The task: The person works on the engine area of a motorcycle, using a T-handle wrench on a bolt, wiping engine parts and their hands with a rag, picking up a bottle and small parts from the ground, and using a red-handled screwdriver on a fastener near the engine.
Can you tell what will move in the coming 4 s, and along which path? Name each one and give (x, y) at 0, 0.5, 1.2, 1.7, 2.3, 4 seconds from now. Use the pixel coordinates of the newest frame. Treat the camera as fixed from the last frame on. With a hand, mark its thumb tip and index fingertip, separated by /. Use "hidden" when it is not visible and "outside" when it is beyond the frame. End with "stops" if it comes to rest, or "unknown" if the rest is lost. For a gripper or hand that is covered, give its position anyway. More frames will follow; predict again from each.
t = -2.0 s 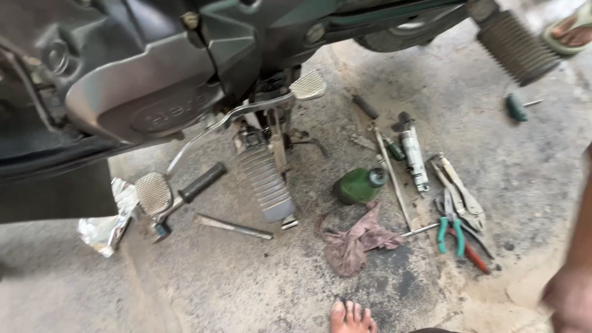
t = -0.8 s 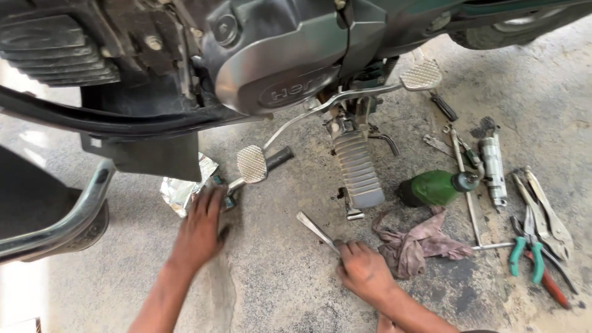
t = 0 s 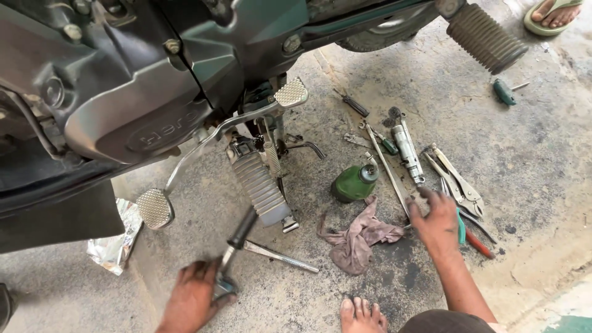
hammer with black grip: (234, 245) (243, 251) (250, 252) (243, 251) stops
green oil can: (353, 183) (353, 183) (353, 183) (375, 156) (414, 189) (317, 170)
left hand: (232, 297)/(217, 254) (236, 305)/(225, 268) (231, 313)/(227, 275) outside/(147, 325) outside (349, 304)/(360, 317)
right hand: (412, 201)/(421, 188) (403, 216)/(407, 198) (355, 224)/(381, 181) (361, 161)/(353, 156) (395, 192)/(396, 183) (326, 198)/(335, 170)

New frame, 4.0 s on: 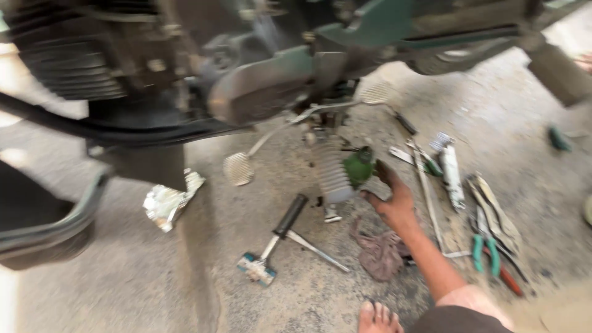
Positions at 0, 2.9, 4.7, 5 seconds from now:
teal-handled pliers: (485, 242) (481, 279) (461, 293) (461, 293)
left hand: (369, 298)/(378, 311) outside unknown
right hand: (367, 193)/(379, 169) (465, 284)/(464, 278) outside (515, 203)/(515, 199)

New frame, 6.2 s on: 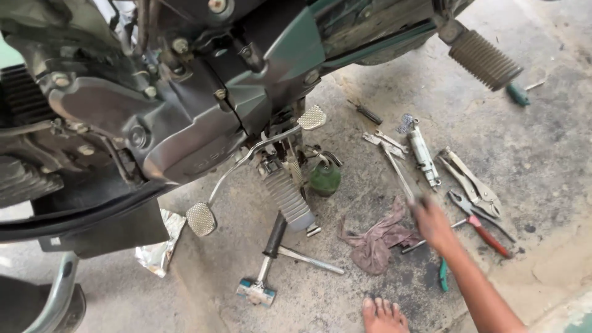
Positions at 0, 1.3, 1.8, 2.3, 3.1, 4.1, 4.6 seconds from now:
small green-handled screwdriver: (418, 200) (404, 270) (436, 250) (244, 140) (188, 116) (166, 173) outside
pink rag: (377, 240) (396, 233) (364, 240) (355, 258) stops
left hand: (365, 295)/(376, 294) (379, 237)/(380, 232) (346, 242)/(336, 237) outside outside/(285, 313) (292, 327)/(286, 316) outside/(276, 329)
right hand: (410, 200)/(417, 198) (402, 272)/(400, 260) (442, 259)/(431, 250) (268, 118)/(268, 90) (236, 86)/(236, 75) (256, 137)/(273, 108) (446, 234)/(456, 202)

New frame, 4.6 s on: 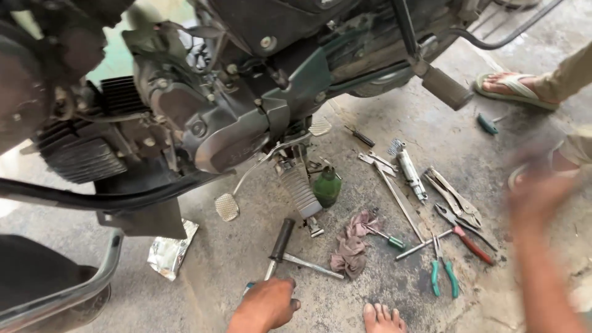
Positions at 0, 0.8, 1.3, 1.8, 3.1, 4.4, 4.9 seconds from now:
long red-handled screwdriver: hidden (492, 179) (391, 199) (382, 191) (402, 192) (394, 178) (384, 186)
left hand: (299, 306)/(288, 296) (409, 174)/(432, 164) (334, 128)/(347, 127) (323, 120)/(334, 112) (421, 167)/(409, 183) (433, 184)/(419, 190) (410, 216)/(408, 210)
right hand: (422, 191)/(430, 176) (462, 170)/(450, 162) (425, 238)/(395, 194) (412, 228)/(390, 191) (451, 237)/(433, 239) (436, 213)/(422, 219) (412, 226)/(421, 221)

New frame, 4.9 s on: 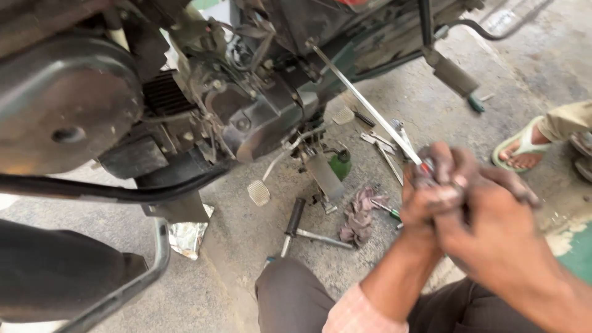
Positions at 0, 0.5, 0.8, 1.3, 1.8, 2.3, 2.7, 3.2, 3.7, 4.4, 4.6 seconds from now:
long red-handled screwdriver: (422, 166) (432, 168) (428, 166) (413, 165) (418, 159) (420, 152) (426, 161) (427, 158) (436, 156) (418, 150) (420, 142)
left hand: (457, 190)/(450, 185) (429, 153)/(452, 152) (469, 172)/(461, 183) (395, 132)/(419, 173) (465, 161)/(470, 155) (412, 131)/(425, 165) (434, 142)/(458, 150) (421, 137)/(423, 164) (433, 138)/(462, 150) (396, 127)/(417, 144) (400, 119)/(428, 127)
right hand: (443, 198)/(447, 194) (470, 180)/(449, 205) (456, 186)/(440, 182) (456, 175)/(432, 203) (444, 176)/(428, 184) (436, 174)/(439, 178) (446, 171)/(440, 195) (437, 173)/(445, 174) (447, 176)/(432, 195) (442, 170)/(433, 192) (433, 181)/(434, 163)

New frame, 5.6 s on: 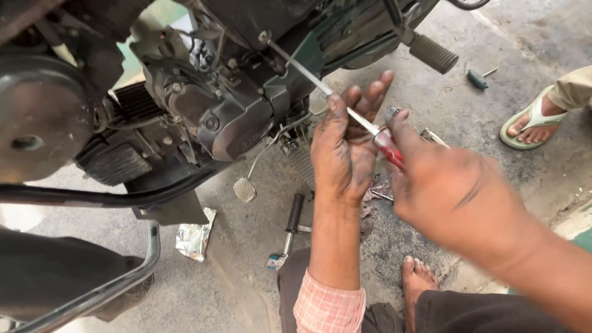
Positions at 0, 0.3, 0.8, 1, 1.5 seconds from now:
long red-handled screwdriver: (381, 137) (378, 139) (370, 145) (372, 155) (375, 154)
left hand: (333, 100)/(356, 98) (325, 100)/(346, 99) (317, 105)/(340, 108) (318, 106)/(339, 109) (314, 107)/(336, 106)
right hand: (393, 173)/(392, 157) (401, 174)/(385, 171) (382, 184)/(365, 167) (389, 176)/(373, 170) (385, 199)/(390, 160)

